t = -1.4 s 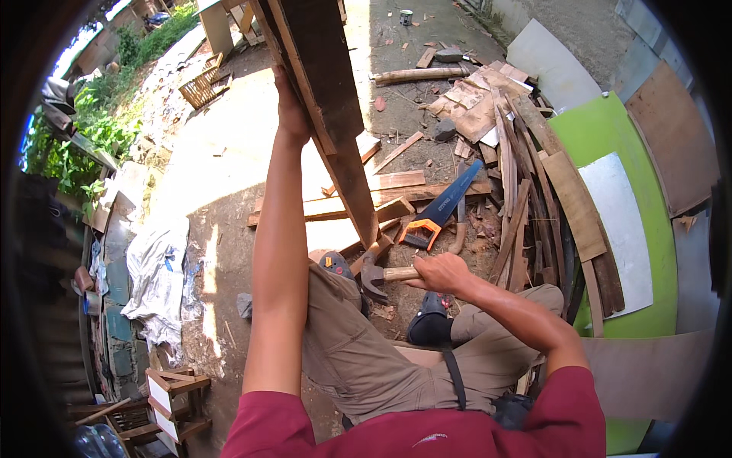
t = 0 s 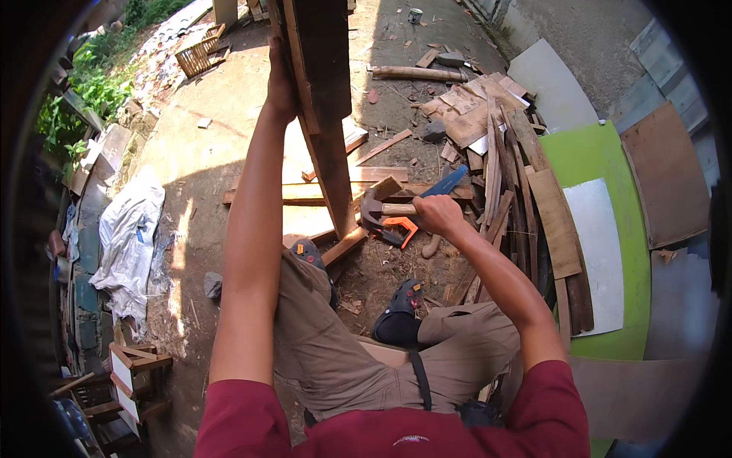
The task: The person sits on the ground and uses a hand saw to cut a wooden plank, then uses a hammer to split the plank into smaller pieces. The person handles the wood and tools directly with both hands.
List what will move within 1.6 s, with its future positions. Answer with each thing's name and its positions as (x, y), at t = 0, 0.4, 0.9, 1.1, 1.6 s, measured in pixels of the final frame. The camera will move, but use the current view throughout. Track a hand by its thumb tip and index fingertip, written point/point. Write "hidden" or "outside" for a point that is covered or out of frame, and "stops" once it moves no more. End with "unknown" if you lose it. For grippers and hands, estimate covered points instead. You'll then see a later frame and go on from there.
long dark wooden plank: (323, 103) (329, 106) (329, 102) (323, 103) (305, 93)
claw hammer with wooden handle: (390, 210) (461, 178) (375, 287) (459, 177) (434, 268)
short light wood piece: (383, 189) (374, 178) (374, 170) (364, 168) hidden
left hand: (274, 38)/(314, 29) (274, 39)/(325, 28) (274, 38)/(317, 25) (263, 43)/(307, 29) (244, 45)/(292, 35)
right hand: (425, 211)/(430, 209) (468, 194)/(472, 193) (396, 249)/(399, 245) (454, 196)/(462, 196) (430, 287)/(436, 289)

